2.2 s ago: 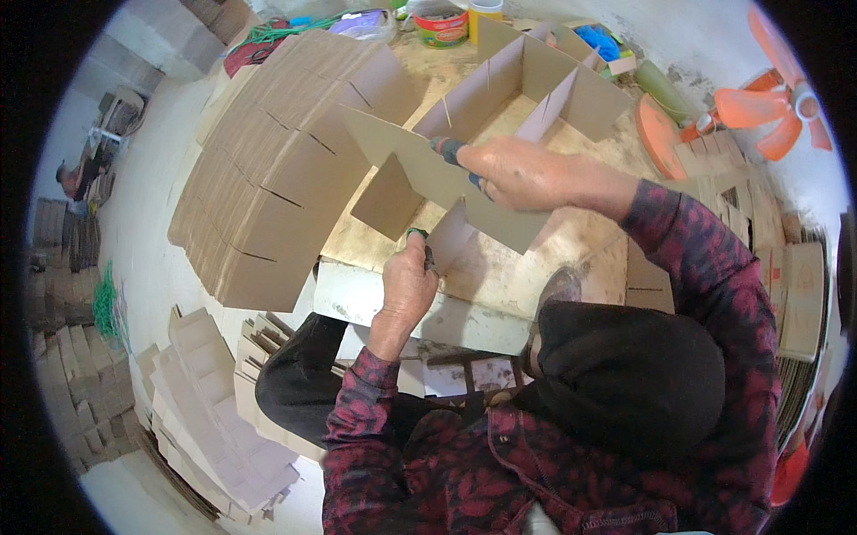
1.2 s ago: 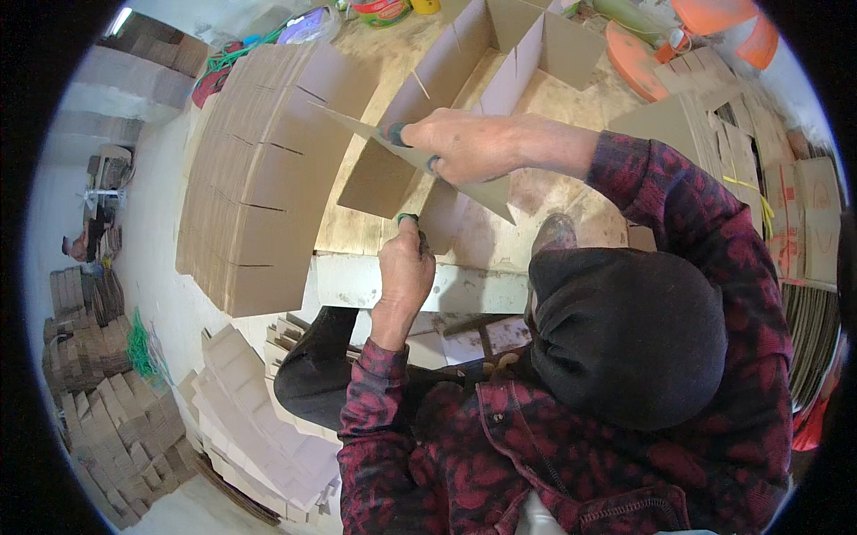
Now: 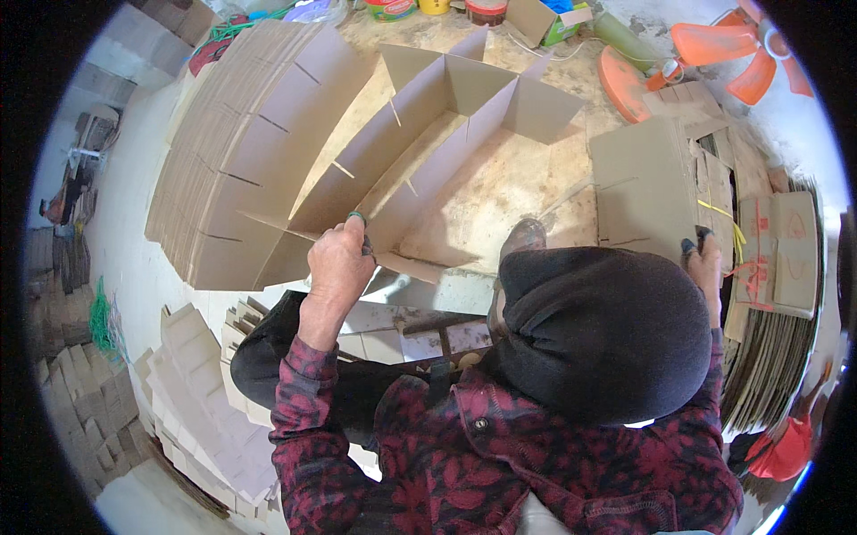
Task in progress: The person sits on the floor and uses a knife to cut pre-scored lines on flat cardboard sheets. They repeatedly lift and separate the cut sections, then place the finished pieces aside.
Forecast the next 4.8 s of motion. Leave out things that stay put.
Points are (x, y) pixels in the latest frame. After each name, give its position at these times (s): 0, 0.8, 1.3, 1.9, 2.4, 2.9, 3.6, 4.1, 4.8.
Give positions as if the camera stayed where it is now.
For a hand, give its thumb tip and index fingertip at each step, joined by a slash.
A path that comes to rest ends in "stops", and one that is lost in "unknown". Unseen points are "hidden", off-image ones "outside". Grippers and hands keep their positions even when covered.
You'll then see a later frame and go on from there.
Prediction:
long slotted cardboard strip: (368, 154) (332, 201) (324, 208) (364, 148) (377, 138) (370, 150) (342, 174) (345, 169) (351, 173)
long slotted cardboard strip: (428, 181) (405, 213) (411, 215) (413, 205) (417, 188) (433, 185) (439, 177) (442, 179) (454, 188)
short slotted cardboard sheet: (315, 241) (323, 247) (322, 245) (318, 243) (357, 283) (322, 260) (328, 256) (328, 254) (325, 264)
short slotted cardboard sheet: (643, 187) (395, 116) (362, 137) (370, 187) (398, 207) (364, 189) (354, 182) (356, 181) (357, 194)
short slotted cardboard sheet: hidden (613, 190) (613, 190) (613, 190) (637, 204) (681, 159) (407, 36) (387, 44) (393, 128)
left hand: (368, 239)/(361, 235) (375, 247)/(370, 241) (379, 245)/(375, 241) (372, 242)/(366, 237) (397, 196)/(381, 184) (409, 206)/(397, 200) (419, 195)/(413, 188) (416, 194)/(411, 185) (422, 205)/(418, 197)
right hand: (692, 245)/(698, 231) (504, 93)/(478, 51) (446, 89)/(415, 72) (428, 206)/(426, 189) (662, 256)/(679, 240) (706, 229)/(713, 222) (523, 45)/(501, 17) (492, 67)/(463, 51) (505, 163)/(482, 149)

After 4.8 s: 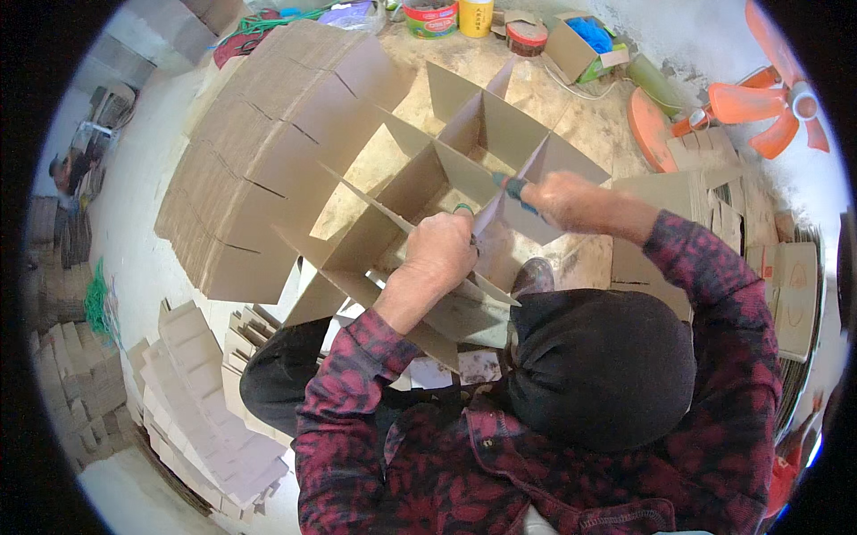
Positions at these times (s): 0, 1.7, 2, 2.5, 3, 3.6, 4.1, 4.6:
long slotted cardboard strip: (485, 221) (198, 367) (199, 382) (199, 382) hidden hidden hidden hidden
short slotted cardboard sheet: (653, 201) (659, 207) (724, 187) (470, 52) (427, 35) (436, 36) (485, 45) (453, 83)
long slotted cardboard strip: hidden hidden hidden (342, 117) (332, 119) (387, 124) (424, 128) (459, 120)
left hand: (460, 239)/(457, 231) (220, 449)/(204, 446) (259, 411)/(245, 408) (322, 121)/(316, 101) (299, 115)/(291, 113) (386, 132)/(386, 126) (432, 123)/(430, 120) (458, 126)/(450, 117)
right hand: (546, 208)/(526, 191) (698, 301)/(702, 299) (725, 278)/(726, 267) (534, 72)/(537, 63) (478, 67)/(480, 60) (497, 77)/(489, 61) (529, 95)/(510, 64) (520, 132)/(517, 125)

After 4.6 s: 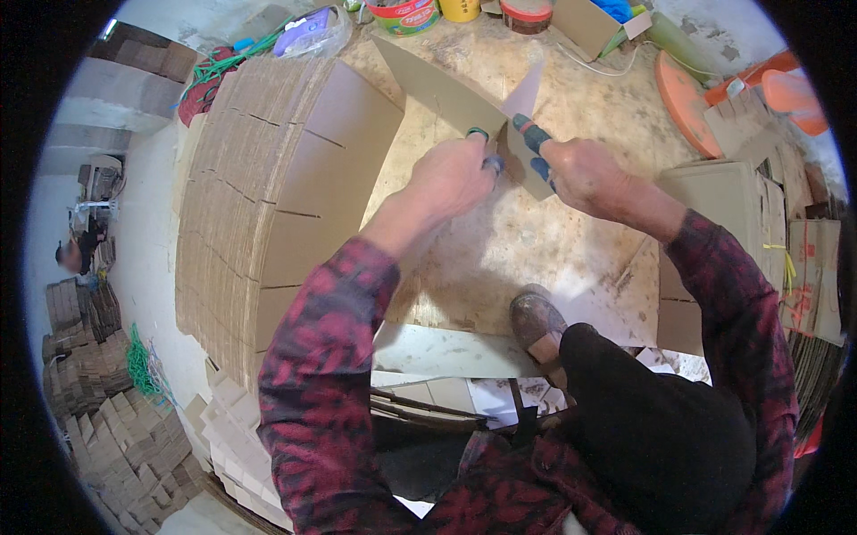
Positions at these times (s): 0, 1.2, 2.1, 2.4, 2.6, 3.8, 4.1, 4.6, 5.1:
short slotted cardboard sheet: (462, 110) (456, 84) (509, 157) (546, 78) (545, 86) (576, 91) stops
long slotted cardboard strip: (482, 160) (444, 238) (474, 251) (480, 216) (483, 307) outside outside (512, 475) (485, 449)
long slotted cardboard strip: (321, 194) (392, 184) (429, 181) (425, 186) (383, 405) stops
short slotted cardboard sheet: (683, 274) (683, 274) (683, 274) (683, 274) (683, 274) (702, 258) (584, 341) (498, 335) (462, 311)
left hand: (479, 158)/(465, 144) (367, 188)/(367, 178) (426, 184)/(420, 148) (413, 335)/(405, 294) (405, 366)/(401, 344) (323, 326)/(290, 314) (426, 347)/(390, 324) (430, 328)/(429, 322) (438, 325)/(435, 318)
right hand: (559, 158)/(554, 150) (555, 109)/(549, 105) (535, 162)/(523, 151) (569, 68)/(558, 60) (616, 100)/(605, 80) (730, 219)/(748, 171) (655, 235)/(646, 189) (570, 216)/(556, 173) (548, 245)/(536, 218)

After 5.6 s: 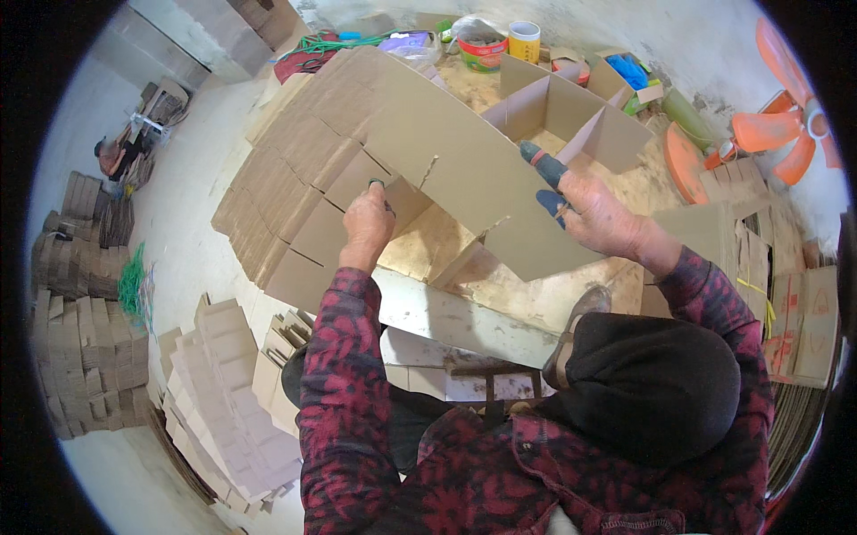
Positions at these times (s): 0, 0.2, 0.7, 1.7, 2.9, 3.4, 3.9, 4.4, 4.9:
short slotted cardboard sheet: (576, 107) (576, 107) (576, 107) (576, 107) (576, 107) (586, 127) (533, 144) (534, 134) (535, 124)
long slotted cardboard strip: (469, 254) (469, 254) (469, 254) (531, 217) (564, 245) (582, 247) (561, 273) (540, 294) (518, 290)
long slotted cardboard strip: (408, 203) (429, 207) (438, 219) (492, 187) (492, 187) (502, 192) (476, 231) (452, 263) (440, 263)
short slotted cardboard sheet: (475, 174) (483, 171) (485, 205) (460, 226) (491, 255) (478, 247) (434, 291) (433, 296) (427, 293)
short slotted cardboard sheet: (696, 234) (696, 234) (696, 234) (696, 234) (696, 234) (690, 268) (648, 200) (555, 203) (504, 217)
left hand: (383, 207)/(379, 196) (405, 215)/(405, 210) (414, 222)/(412, 218) (464, 290)/(462, 281) (478, 320)/(476, 301) (523, 259)/(515, 251) (482, 297)/(474, 292) (488, 302)/(481, 299) (489, 301)/(483, 297)
right hand: (556, 202)/(533, 151) (556, 200)/(535, 151) (546, 219)/(526, 198) (499, 228)/(495, 219) (544, 243)/(543, 232) (721, 327)/(735, 315) (716, 236)/(721, 205) (600, 157)/(565, 125) (521, 192)/(511, 185)

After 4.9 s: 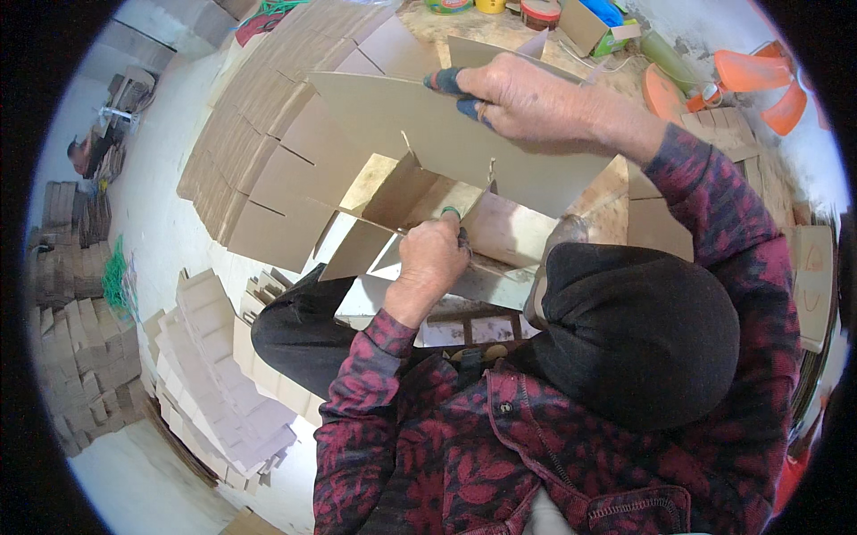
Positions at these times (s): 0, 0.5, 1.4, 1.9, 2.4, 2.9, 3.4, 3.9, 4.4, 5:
short slotted cardboard sheet: (495, 51) (540, 95) (538, 125) (526, 117) (527, 115) (528, 113) (529, 111) (545, 99) hidden hidden
long slotted cardboard strip: (471, 207) (497, 182) (516, 199) (507, 190) (511, 187) (509, 180) (493, 183) (512, 185) (566, 161) (215, 375)
long slotted cardboard strip: (395, 194) (423, 152) (414, 183) (418, 171) (413, 176) (413, 180) (400, 172) (433, 169) (529, 155) hidden
short slotted cardboard sheet: (388, 231) (372, 229) (362, 261) (358, 262) (369, 259) (367, 255) (363, 250) (400, 244) hidden hidden
short slotted cardboard sheet: (455, 134) (440, 187) (428, 210) (413, 203) (421, 198) (418, 190) (408, 189) (449, 191) hidden hidden
short slotted cardboard sheet: (656, 214) (656, 214) (707, 142) (692, 182) (573, 83) (519, 85) (478, 147) (507, 129) hidden hidden
short slotted cardboard sheet: hidden hidden hidden (677, 222) (677, 222) (677, 222) (677, 222) (677, 222) (677, 222) (700, 131)
left hand: (455, 236)/(448, 232) (430, 251)/(424, 241) (456, 215)/(451, 210) (452, 217)/(446, 215) (464, 208)/(459, 204) (469, 204)/(460, 204) (469, 204)/(465, 195) (391, 303)/(401, 253) (375, 208)/(377, 201) (234, 422)/(222, 419)
right hand: (475, 109)/(464, 103) (596, 163)/(596, 153) (751, 210)/(745, 206) (747, 236)/(746, 239) (671, 127)/(673, 82) (623, 105)/(595, 68) (566, 174)/(555, 169) (461, 164)/(455, 146) (692, 281)/(707, 272) (745, 261)/(753, 254)

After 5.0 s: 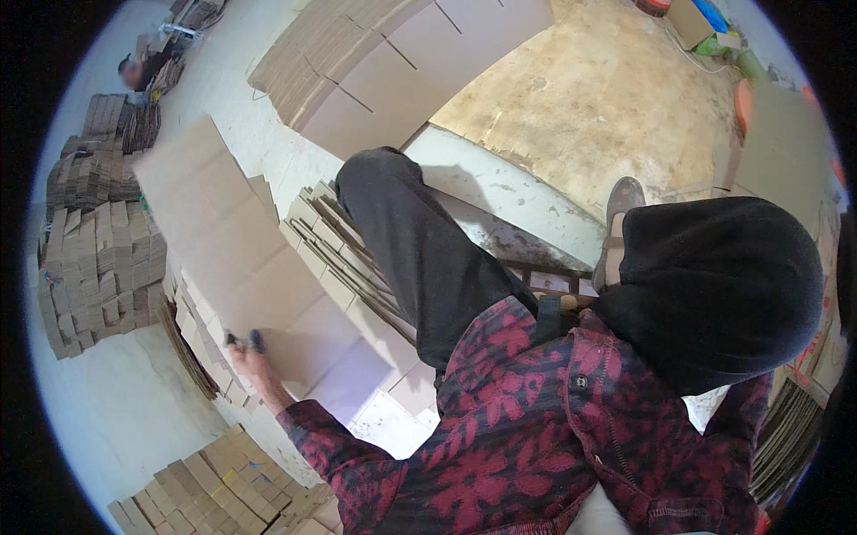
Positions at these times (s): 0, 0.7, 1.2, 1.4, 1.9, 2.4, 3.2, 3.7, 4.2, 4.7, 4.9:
long slotted cardboard strip: (248, 274) (256, 155) hidden hidden hidden hidden hidden hidden hidden hidden hidden
short slotted cardboard sheet: (783, 147) outside outside outside outside outside outside outside outside outside (613, 4)
long slotted cardboard strip: (422, 67) (469, 59) (439, 79) (471, 75) (510, 84) (522, 102) (511, 149) (547, 145) (562, 151) (547, 160) (533, 162)
long slotted cardboard strip: hidden hidden hidden (462, 4) (462, 4) (462, 4) (462, 17) (541, 33) (557, 30) (559, 51) (546, 53)
left hand: (255, 331)/(242, 326) (445, 22)/outside (465, 18)/(461, 8) (496, 35)/(496, 27) (536, 43)/(538, 35) (582, 42)/(581, 35) (438, 7)/(431, 0) (528, 47)/(529, 39) (557, 34)/(556, 28) (570, 33)/(569, 27) (571, 41)/(569, 22)
right hand: (798, 284)/(805, 282) (650, 22)/(652, 16) (624, 16)/(620, 8) (634, 24)/(622, 8) (664, 40)/(654, 21) (675, 78)/(665, 47) (635, 31)/(637, 23) (671, 42)/(670, 37) (693, 57)/(685, 42) (644, 63)/(638, 54) (632, 62)/(629, 53)

